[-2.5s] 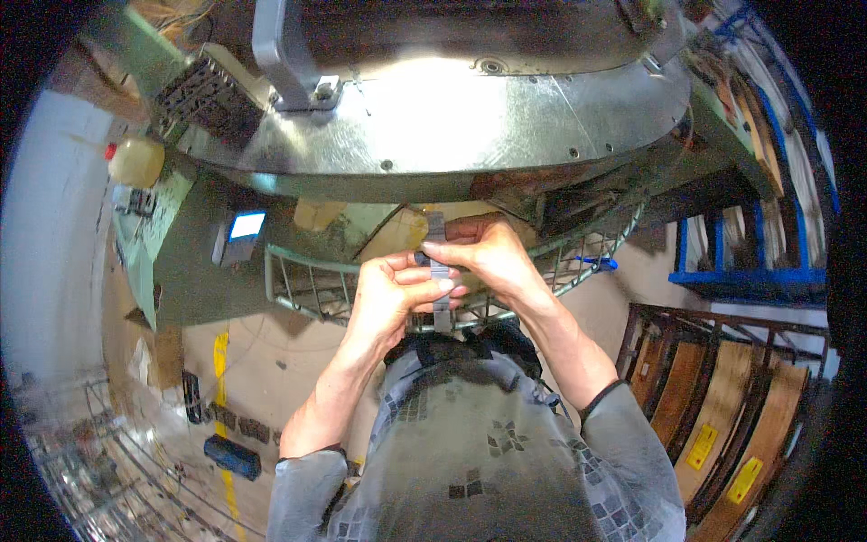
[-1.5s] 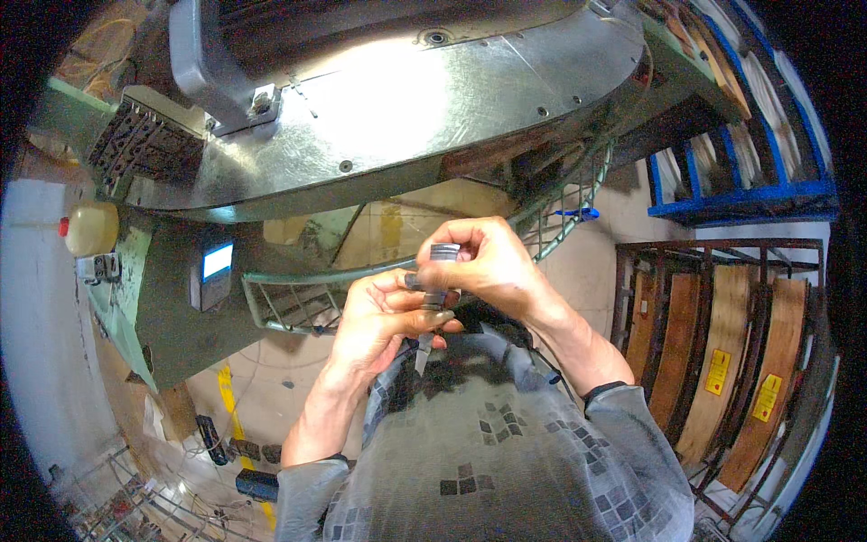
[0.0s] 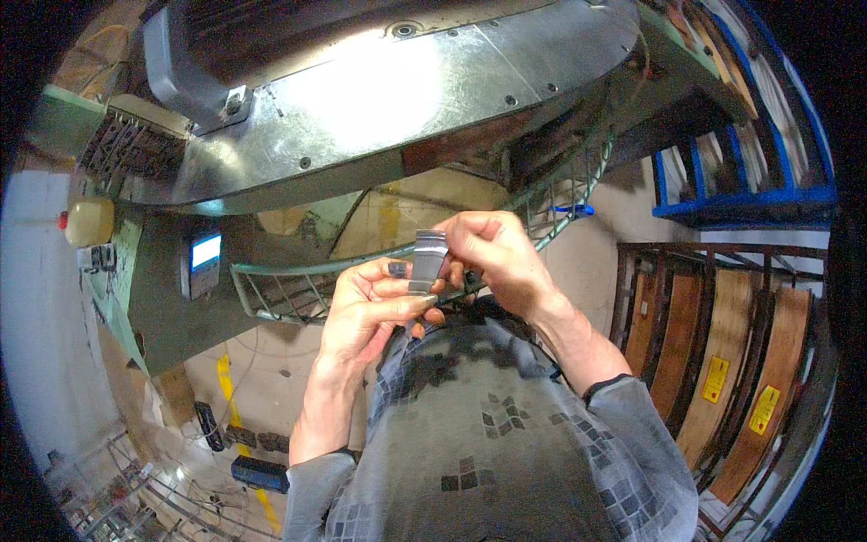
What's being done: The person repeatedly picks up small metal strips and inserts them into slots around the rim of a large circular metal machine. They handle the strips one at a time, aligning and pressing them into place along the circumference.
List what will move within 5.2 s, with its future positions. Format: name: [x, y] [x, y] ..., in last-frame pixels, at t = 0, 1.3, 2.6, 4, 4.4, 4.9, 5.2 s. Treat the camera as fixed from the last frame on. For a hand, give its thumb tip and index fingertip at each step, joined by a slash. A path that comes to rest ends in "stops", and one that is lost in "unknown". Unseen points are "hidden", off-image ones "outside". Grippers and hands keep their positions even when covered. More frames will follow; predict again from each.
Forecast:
bundle of thin metal strips: [427, 268] [415, 265] [428, 257] [401, 184] [354, 6] outside outside
left hand: [420, 303]/[419, 267] [410, 300]/[409, 263] [440, 279]/[435, 239] [423, 217]/[399, 170] [371, 5]/outside outside outside
right hand: [437, 237]/[432, 248] [428, 220]/[430, 237] [420, 223]/[414, 217] [418, 233]/[402, 191] [395, 47]/[392, 37] outside outside

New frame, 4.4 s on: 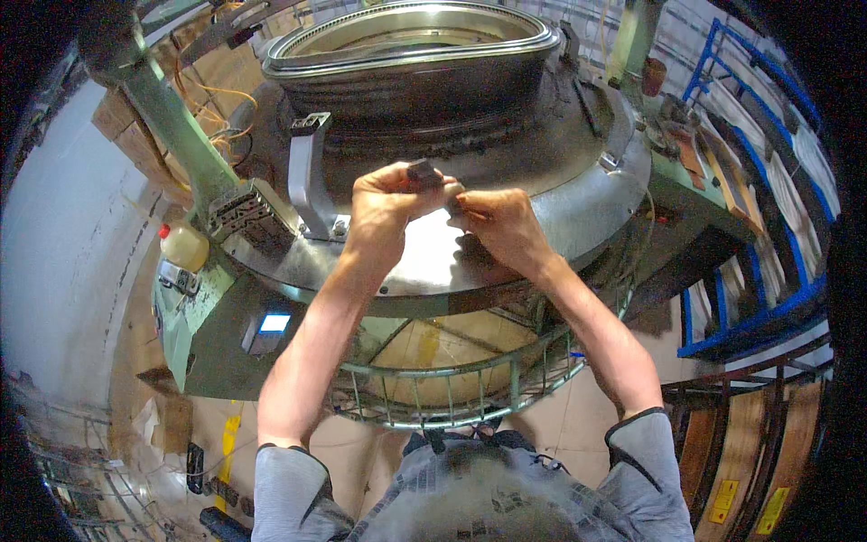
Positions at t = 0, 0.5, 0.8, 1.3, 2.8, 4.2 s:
bundle of thin metal strips: [433, 183] [412, 138] [398, 114] hidden hidden hidden
left hand: [444, 189]/[437, 176] [411, 131]/[410, 125] [413, 121]/[408, 114] [401, 130]/[405, 134] [402, 137]/[409, 135] [403, 139]/[408, 137]
right hand: [456, 218]/[455, 209] [421, 152]/[417, 150] [435, 137]/[424, 137] [431, 138]/[427, 133] stops

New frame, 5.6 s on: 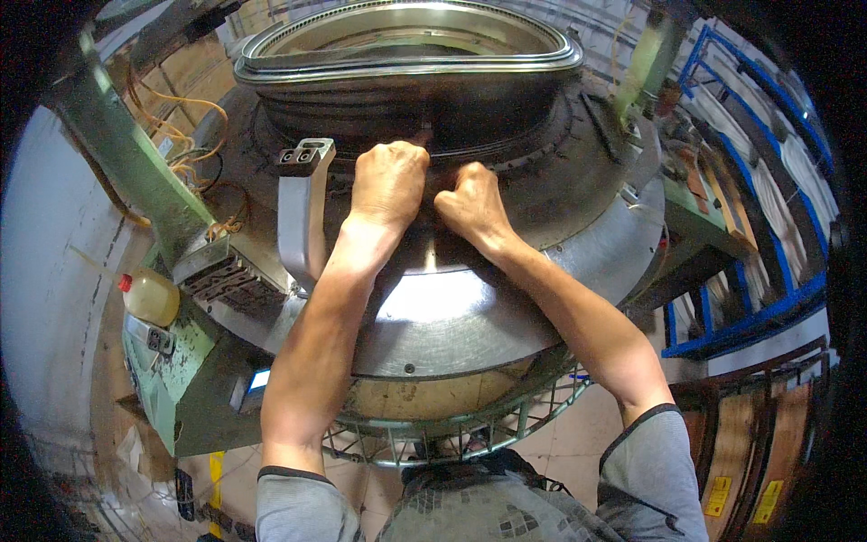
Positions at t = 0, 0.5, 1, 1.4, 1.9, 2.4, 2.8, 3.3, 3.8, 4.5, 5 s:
left hand: [411, 162]/[412, 167] [409, 138]/[414, 144] [405, 141]/[415, 136] [395, 136]/[403, 111] [400, 133]/[405, 114] [400, 134]/[406, 115] [404, 136]/[411, 117] [406, 131]/[410, 114] [399, 140]/[408, 113] [401, 130]/[404, 112] [404, 130]/[404, 113]
right hand: [445, 192]/[455, 197] [433, 140]/[436, 140] [441, 129]/[450, 128] [433, 116]/[424, 113] [436, 108]/[425, 103] [439, 116]/[426, 107] [438, 119]/[424, 107] [439, 117]/[427, 114] [455, 56]/[430, 31] [442, 111]/[432, 111] [433, 106]/[424, 102]

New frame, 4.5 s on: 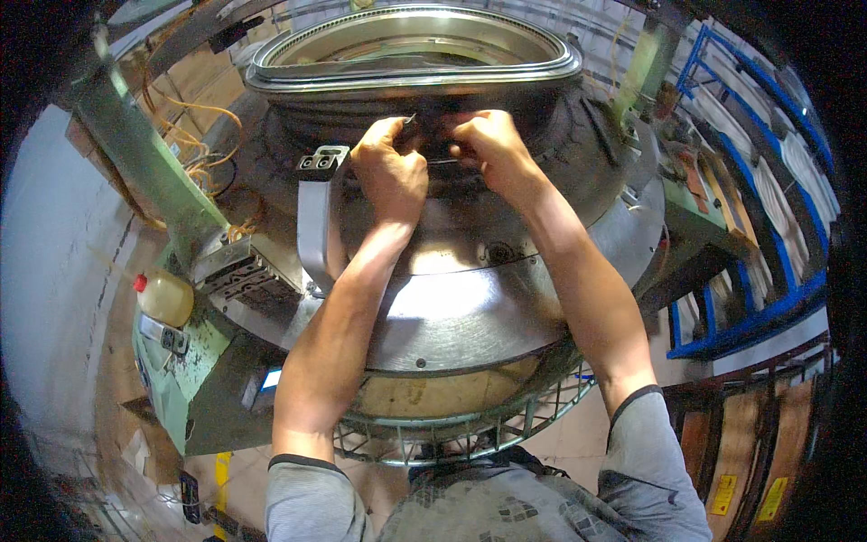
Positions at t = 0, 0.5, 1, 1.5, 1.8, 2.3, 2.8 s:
bundle of thin metal strips: [409, 125] [409, 125] [407, 125] [420, 132] [435, 137] [438, 150] [424, 137]
left hand: [410, 138]/[413, 120] [413, 138]/[413, 122] [412, 134]/[411, 122] [440, 138]/[430, 125] [446, 151]/[442, 133] [439, 157]/[440, 143] [435, 140]/[429, 131]
right hand: [448, 119]/[439, 119] [440, 114]/[431, 111] [434, 124]/[422, 120] [444, 165]/[444, 161] [452, 177]/[451, 172] [444, 176]/[440, 171] [451, 156]/[447, 159]

